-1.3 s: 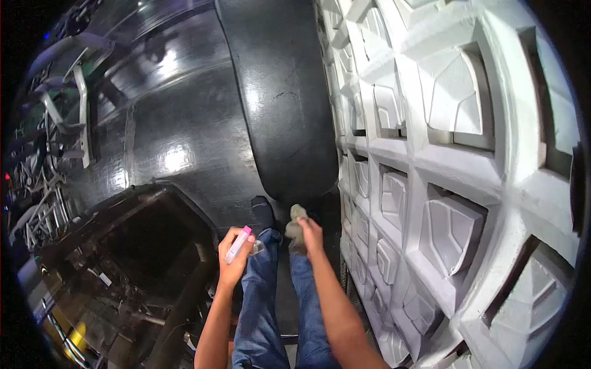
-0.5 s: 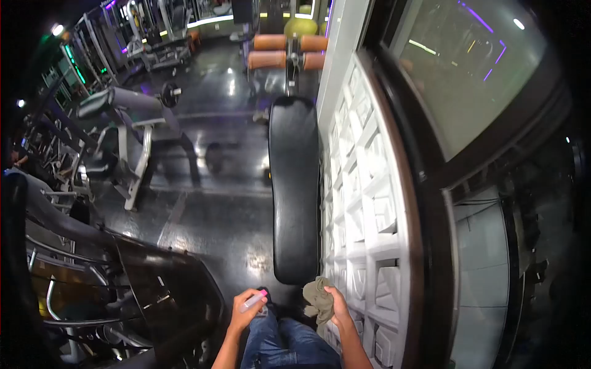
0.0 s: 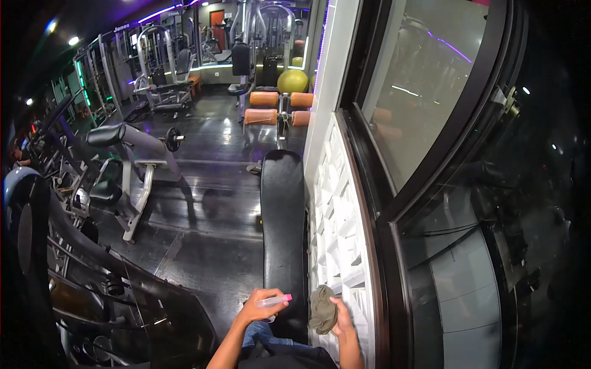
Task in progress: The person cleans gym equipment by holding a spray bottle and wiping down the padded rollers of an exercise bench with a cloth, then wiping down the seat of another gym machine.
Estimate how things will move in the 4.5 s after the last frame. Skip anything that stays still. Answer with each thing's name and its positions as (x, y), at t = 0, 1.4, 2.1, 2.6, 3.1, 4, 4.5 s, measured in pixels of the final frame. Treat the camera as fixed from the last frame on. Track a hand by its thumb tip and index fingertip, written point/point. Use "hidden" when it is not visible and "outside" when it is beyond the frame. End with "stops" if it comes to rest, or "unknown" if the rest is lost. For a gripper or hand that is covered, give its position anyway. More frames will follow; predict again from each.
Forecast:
clear spray bottle with pink nozzle: (271, 306) (284, 208) (223, 168) (236, 122) (227, 107) (229, 89) (256, 79)
olive-grey cloth: (322, 309) (246, 265) (169, 214) (213, 151) (202, 130) (208, 106) (232, 100)
left hand: (286, 301)/(284, 300) (288, 220)/(289, 223) (215, 177)/(217, 180) (233, 125)/(234, 128) (219, 109)/(221, 112) (222, 90)/(223, 92) (249, 79)/(250, 81)
right hand: (331, 295)/(318, 293) (255, 274)/(263, 274) (169, 222)/(176, 224) (218, 145)/(218, 162) (205, 127)/(205, 136) (206, 105)/(205, 111) (231, 99)/(228, 104)

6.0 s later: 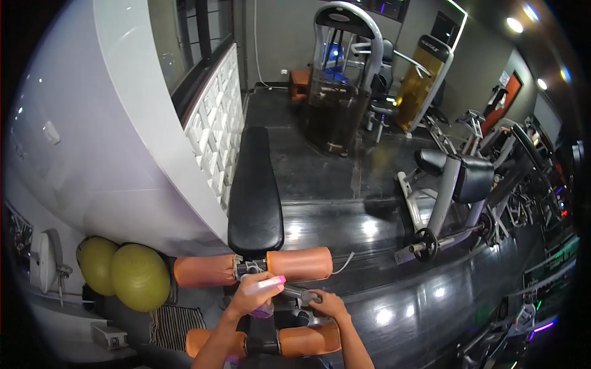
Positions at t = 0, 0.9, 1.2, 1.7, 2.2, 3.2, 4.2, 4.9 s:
clear spray bottle with pink nozzle: (263, 295) (255, 241) (259, 249) (260, 257) (269, 247) (250, 255) stops
olive-grey cloth: (307, 298) (303, 293) (303, 291) (311, 280) (308, 284) (333, 257) (318, 256) (281, 266)
left hand: (283, 285)/(282, 283) (281, 244)/(276, 241) (283, 257)/(281, 247) (279, 272)/(279, 258) (297, 254)/(286, 251) (275, 267)/(270, 257) (265, 265)/(265, 259) (264, 265)/(267, 259)
right hand: (309, 302)/(311, 287) (303, 298)/(314, 270) (303, 299)/(313, 273) (309, 276)/(316, 255) (303, 279)/(316, 255) (333, 250)/(336, 247) (314, 255)/(320, 247) (279, 269)/(279, 257)

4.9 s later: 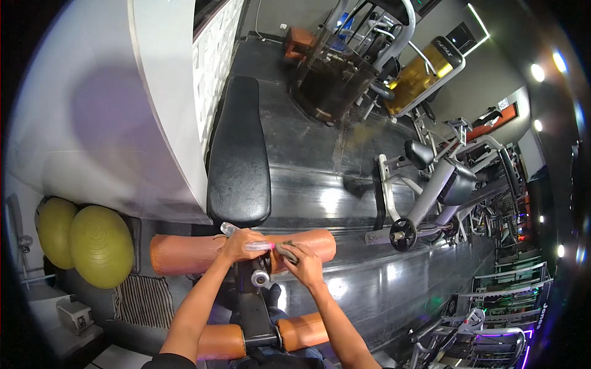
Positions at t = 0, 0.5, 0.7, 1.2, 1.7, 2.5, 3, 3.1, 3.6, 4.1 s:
clear spray bottle with pink nozzle: (245, 241) (244, 240) (244, 238) (246, 239) (248, 238) (255, 239) (255, 236) (254, 233) stops
olive-grey cloth: (287, 253) (290, 252) (283, 257) (330, 253) (329, 246) (337, 252) (304, 262) (292, 262) (296, 256) (280, 270)
left hand: (265, 250)/(268, 242) (266, 245)/(268, 240) (266, 245)/(267, 240) (268, 245)/(267, 240) (269, 244)/(268, 238) (279, 256)/(275, 241) (277, 251)/(275, 237) (275, 247)/(273, 236) (276, 244)/(275, 235) (275, 241)/(274, 233)
right hand: (284, 255)/(286, 242) (286, 252)/(291, 241) (280, 261)/(281, 248) (328, 253)/(334, 244) (328, 247)/(331, 238) (337, 249)/(341, 243) (305, 261)/(313, 254) (291, 264)/(298, 255) (293, 256)/(298, 245) (277, 274)/(283, 262)

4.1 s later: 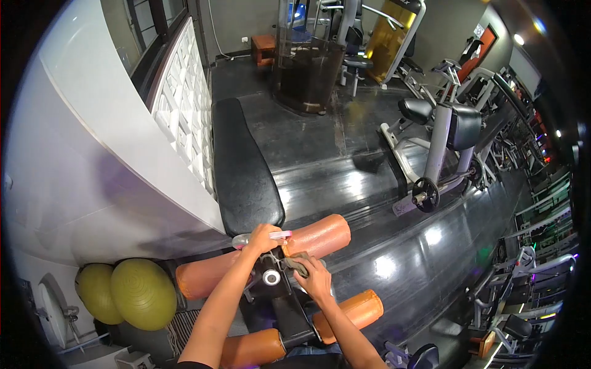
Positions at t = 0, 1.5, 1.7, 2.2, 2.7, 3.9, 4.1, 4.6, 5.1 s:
clear spray bottle with pink nozzle: (261, 238) (275, 239) (274, 238) (272, 235) (272, 235) (263, 240) stops
olive-grey cloth: (296, 266) (310, 250) (319, 250) (346, 219) (347, 228) (334, 243) (288, 258) (320, 246) (300, 262)
left hand: (286, 240)/(284, 233) (297, 247)/(298, 234) (296, 244)/(297, 234) (294, 238)/(292, 234) (293, 239)/(292, 232) (290, 249)/(289, 236) (287, 243)/(285, 233) (283, 236)/(284, 232) (293, 245)/(286, 235)
right hand: (295, 271)/(297, 257) (310, 250)/(315, 241) (318, 252)/(322, 240) (344, 215)/(349, 212) (349, 219)/(353, 218) (331, 244)/(339, 238) (286, 261)/(289, 248) (317, 247)/(322, 238) (299, 264)/(300, 252)

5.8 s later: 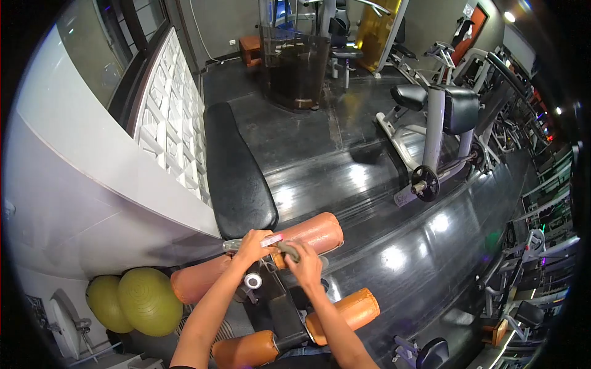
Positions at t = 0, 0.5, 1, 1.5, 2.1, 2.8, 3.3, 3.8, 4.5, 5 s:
olive-grey cloth: (288, 250) (324, 233) (338, 232) (342, 245) (298, 253) (288, 257) (335, 239) (285, 261) (292, 251) (332, 234)
left hand: (282, 249)/(274, 237) (279, 248)/(274, 237) (279, 248)/(272, 237) (279, 248)/(273, 237) (275, 240)/(271, 233) (275, 236)/(272, 231) (271, 234)/(274, 229) (270, 248)/(278, 241) (275, 242)/(274, 236) (273, 239)/(273, 236)
right hand: (287, 253)/(290, 241) (320, 231)/(325, 221) (338, 232)/(340, 222) (344, 234)/(346, 230) (295, 257)/(301, 246) (285, 264)/(288, 250) (334, 240)/(337, 229) (284, 266)/(286, 252) (290, 255)/(291, 243) (331, 236)/(333, 225)

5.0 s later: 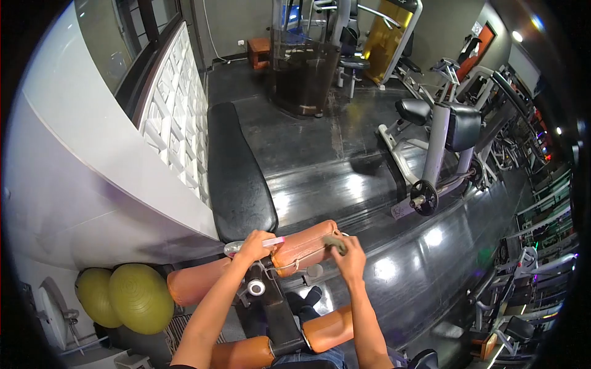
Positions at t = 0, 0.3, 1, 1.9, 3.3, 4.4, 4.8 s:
clear spray bottle with pink nozzle: (254, 245) (254, 244) (255, 246) (255, 246) (258, 242) (261, 244) (282, 237)
olive-grey cloth: (335, 244) (315, 250) (343, 247) (313, 257) (286, 265) (340, 248) (312, 274)
orange padded roller: (306, 247) (308, 247) (304, 246) (307, 246) (311, 242) (310, 245) (317, 242)
left hand: (275, 246)/(275, 243) (275, 244)/(276, 242) (277, 247)/(278, 237) (280, 245)/(279, 238) (282, 241)/(282, 234) (282, 247)/(283, 239) (300, 243)/(306, 234)
right hand: (334, 246)/(337, 234) (315, 250)/(318, 239) (339, 247)/(347, 240) (312, 258)/(316, 248) (287, 270)/(287, 257) (336, 247)/(343, 242) (310, 276)/(314, 266)

